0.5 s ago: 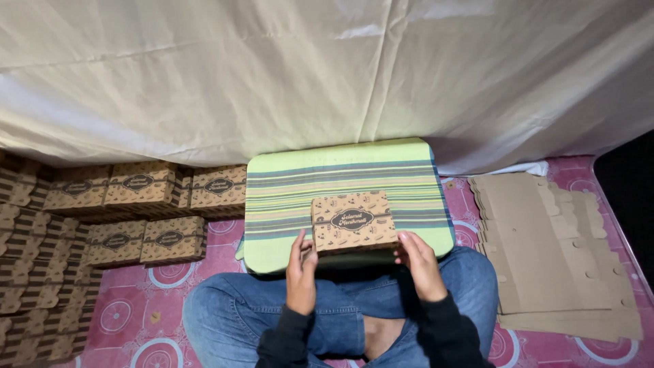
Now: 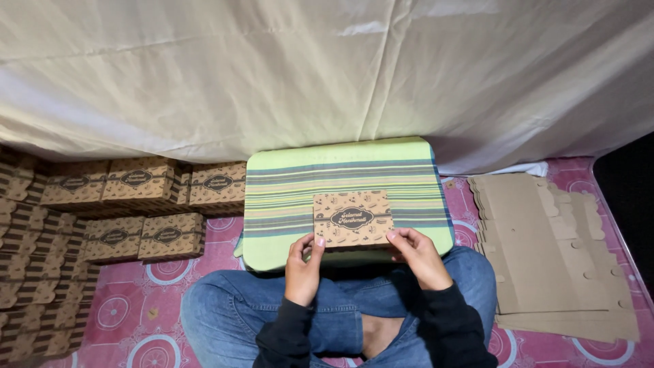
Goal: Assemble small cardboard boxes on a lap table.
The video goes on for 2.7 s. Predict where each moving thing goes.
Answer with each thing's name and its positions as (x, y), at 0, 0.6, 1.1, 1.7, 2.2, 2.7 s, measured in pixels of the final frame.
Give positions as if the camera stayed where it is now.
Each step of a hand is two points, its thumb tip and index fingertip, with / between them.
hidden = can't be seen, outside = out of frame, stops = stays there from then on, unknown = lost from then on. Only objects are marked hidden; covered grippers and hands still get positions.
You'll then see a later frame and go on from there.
printed brown cardboard box with lid: (353, 221) (351, 221) (350, 218) (352, 212) (352, 207) (352, 218)
left hand: (321, 242)/(314, 235) (320, 243)/(314, 237) (317, 246)/(304, 229) (309, 190)/(301, 175) (306, 181)/(299, 168) (317, 250)/(319, 233)
right hand: (393, 235)/(389, 236) (391, 236)/(387, 231) (391, 235)/(391, 222) (391, 180)/(398, 166) (395, 167)/(399, 156) (400, 237)/(391, 221)

